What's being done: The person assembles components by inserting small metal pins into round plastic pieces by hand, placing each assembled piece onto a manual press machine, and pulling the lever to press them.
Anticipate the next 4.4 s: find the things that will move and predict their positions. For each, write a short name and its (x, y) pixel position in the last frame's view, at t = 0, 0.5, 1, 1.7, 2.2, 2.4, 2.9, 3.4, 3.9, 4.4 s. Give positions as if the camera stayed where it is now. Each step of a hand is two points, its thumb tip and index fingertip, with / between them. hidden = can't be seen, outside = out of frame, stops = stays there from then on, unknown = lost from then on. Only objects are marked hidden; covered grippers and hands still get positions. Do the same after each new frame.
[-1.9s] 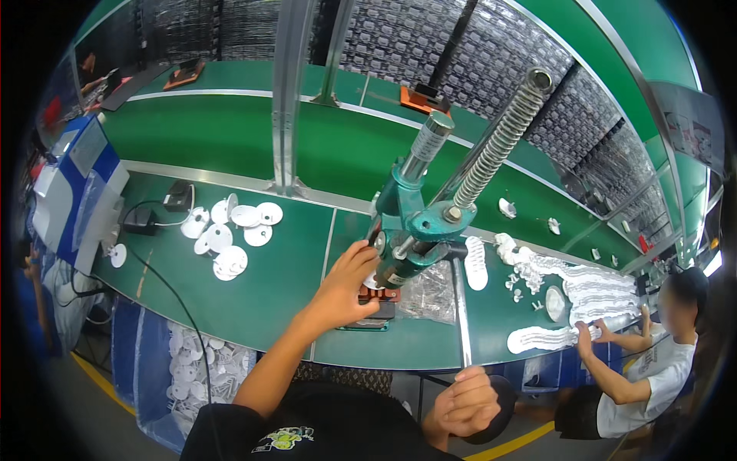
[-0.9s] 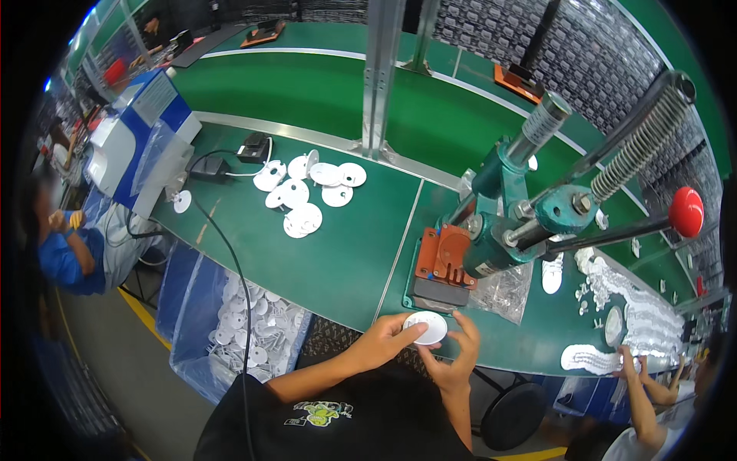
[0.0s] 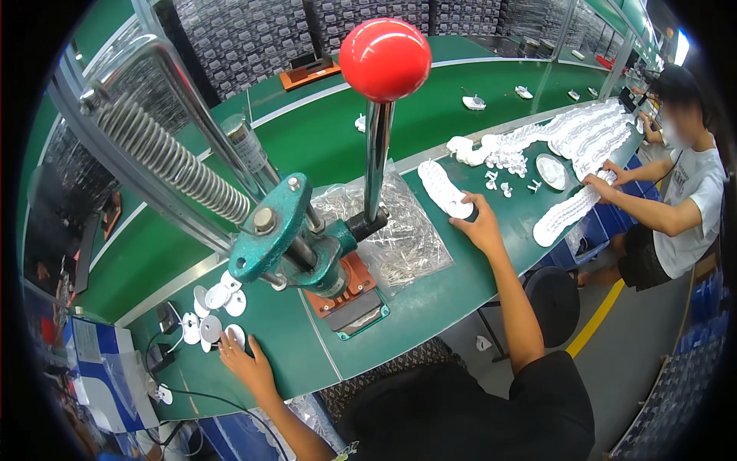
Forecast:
white plastic disc: (234, 337) (233, 344) (271, 341) (327, 355) (347, 360) (368, 358) (367, 357) (366, 357) (365, 359) (339, 354)
small metal pin: hidden hidden hidden hidden (402, 282) (384, 314) (373, 338) (372, 340) hidden hidden
left hand: (248, 341)/(227, 330) (236, 343)/(223, 332) (270, 343)/(260, 343) (321, 354)/(312, 344) (342, 355)/(337, 341) (365, 353)/(356, 339) (369, 344)/(366, 336) (368, 343)/(366, 336) (360, 341)/(358, 336) (362, 353)/(340, 340)
right hand: (451, 221)/(466, 203) (442, 218)/(457, 200) (396, 280)/(398, 272) (390, 273)/(390, 267) (410, 284)/(405, 278) (393, 315)/(389, 309) (382, 339)/(380, 334) (381, 341)/(380, 336) (371, 350)/(364, 337) (379, 346)/(365, 338)

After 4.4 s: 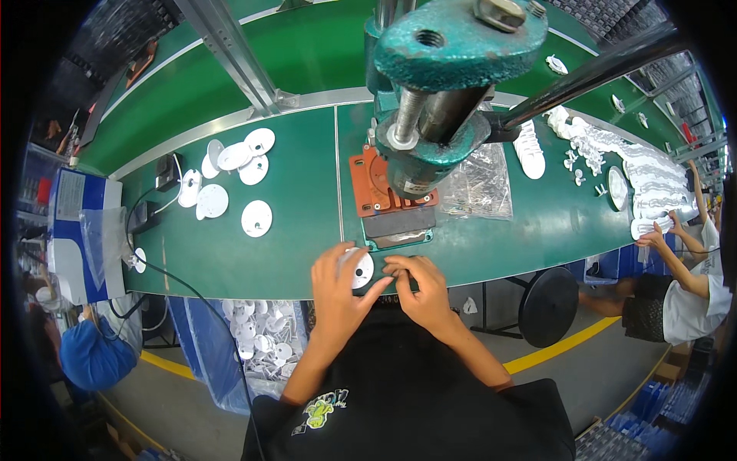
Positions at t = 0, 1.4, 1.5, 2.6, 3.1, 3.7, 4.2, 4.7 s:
press lever with red knob: (582, 75) (561, 123) (570, 149) (600, 69) stops
white plastic disc: (357, 269) (389, 187) (397, 185) (395, 276) (537, 174) stops
white plastic disc: (256, 218) (256, 218) (256, 218) (256, 218) (262, 219) (291, 229) (275, 243) (282, 252)
left hand: (378, 275)/(362, 251) (415, 206)/(405, 165) (414, 203)/(406, 164) (373, 278)/(388, 261) (273, 229)/(252, 212) (294, 239)/(287, 233) (262, 241)/(258, 230) (280, 271)/(283, 250)

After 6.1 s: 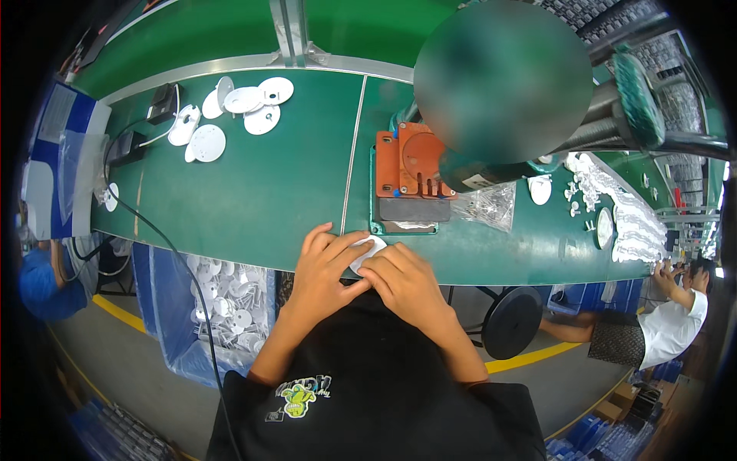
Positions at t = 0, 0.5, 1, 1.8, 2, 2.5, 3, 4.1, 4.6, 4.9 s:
press lever with red knob: (691, 145) (691, 145) (691, 145) (612, 220) (552, 252) (662, 136) stops
white plastic disc: (367, 252) (400, 230) (428, 187) (426, 164) (433, 162) (432, 169) (406, 274) (541, 195) stops
left hand: (370, 275)/(368, 244) (396, 256)/(401, 235) (429, 215)/(430, 191) (442, 196)/(433, 149) (437, 196)/(437, 140) (430, 188)/(432, 139) (406, 285)/(414, 263) (192, 166)/(183, 157) (200, 164)/(190, 149) (214, 167)/(208, 147)
right hand: (366, 274)/(368, 261) (421, 255)/(421, 248) (411, 255)/(411, 251) (680, 341)/(653, 336) (575, 379)/(524, 374) (520, 257)/(578, 186) (385, 277)/(415, 272) (524, 196)/(550, 195) (438, 201)/(445, 189) (433, 196)/(439, 188)

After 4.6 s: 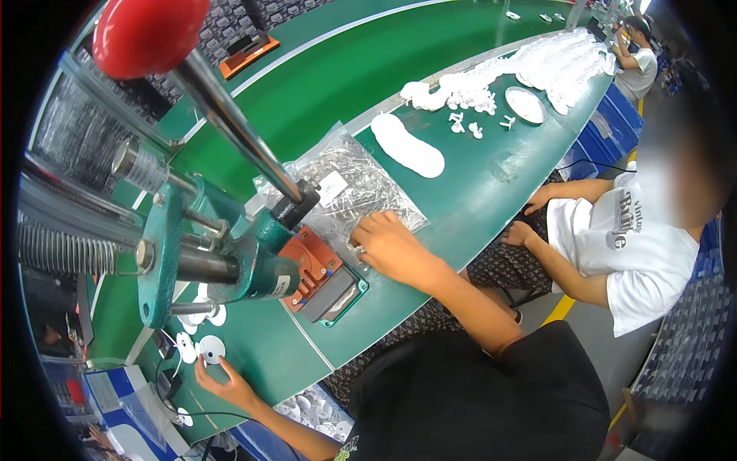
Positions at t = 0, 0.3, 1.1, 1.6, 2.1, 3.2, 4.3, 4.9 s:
white plastic disc: (211, 349) (210, 343) (247, 355) (334, 346) (353, 346) (355, 341) (342, 338) (317, 297)
small metal pin: hidden hidden (395, 236) hidden hidden (366, 343) hidden hidden
left hand: (214, 361)/(201, 357) (225, 355)/(211, 347) (252, 357)/(246, 356) (356, 360)/(345, 346) (374, 352)/(354, 337) (383, 349)/(361, 324) (372, 347)/(352, 334) (334, 271)/(302, 260)
right hand: (362, 254)/(357, 243) (357, 254)/(353, 245) (400, 222)/(393, 225) (393, 266)/(382, 251) (377, 312)/(364, 298) (372, 344)/(370, 338) (387, 323)/(382, 310) (371, 250)/(384, 203)

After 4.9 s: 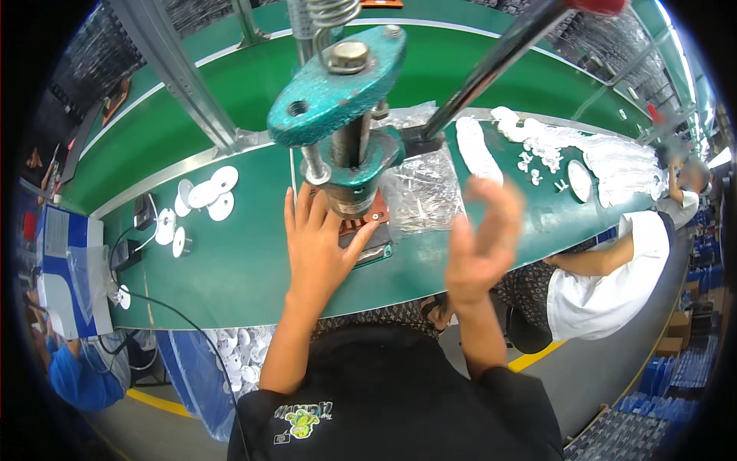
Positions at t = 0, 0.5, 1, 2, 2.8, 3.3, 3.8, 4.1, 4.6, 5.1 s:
press lever with red knob: (501, 60) (482, 220) (484, 61) stops
white plastic disc: (347, 241) (343, 202) (349, 228) (493, 188) (491, 186) (491, 186) (491, 186) (491, 186) (491, 186) hidden
white plastic disc: (225, 179) (225, 179) (225, 179) (227, 180) (252, 215) (296, 294) (364, 292) (341, 288) (304, 229) (335, 222)
left hand: (369, 226)/(346, 201) (343, 225)/(327, 190) (345, 243)/(333, 208) (235, 190)/(222, 173) (245, 212)/(238, 203) (290, 289)/(280, 270) (362, 288)/(360, 273) (340, 278)/(337, 267) (285, 235)/(281, 220) (342, 219)/(335, 206)
right hand: (445, 220)/(479, 188) (557, 317)/(516, 323) (477, 231)/(553, 134) (479, 198)/(494, 189) (461, 209)/(472, 199) (394, 224)/(395, 215) (399, 224)/(398, 214) (402, 217)/(404, 209) (385, 194)/(390, 184) (409, 196)/(412, 185)

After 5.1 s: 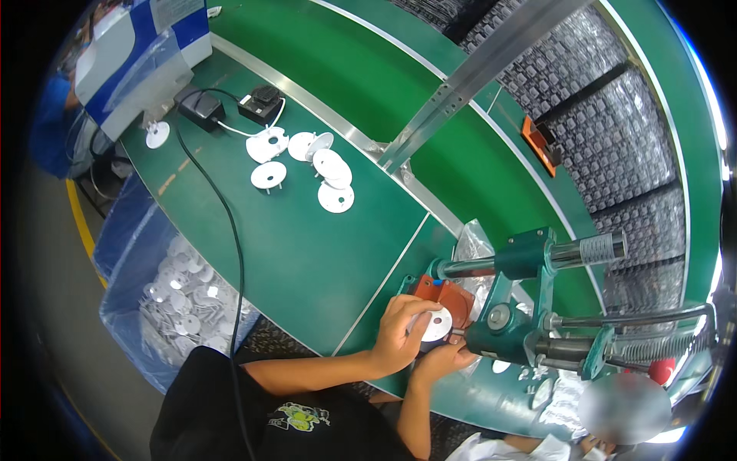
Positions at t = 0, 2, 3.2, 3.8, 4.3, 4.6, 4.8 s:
press lever with red knob: (639, 366) (639, 366) (639, 366) (639, 366) (639, 366) (568, 330) (518, 352)
white plastic disc: (434, 323) hidden (370, 308) (436, 286) (444, 277) (443, 269) (451, 272)
right hand: (463, 332)/(469, 325) (382, 344)/(392, 344) (395, 351)/(403, 344) (391, 348)/(395, 343) (540, 351)/(580, 357) (612, 389)/(606, 365) (512, 453)/(488, 435)

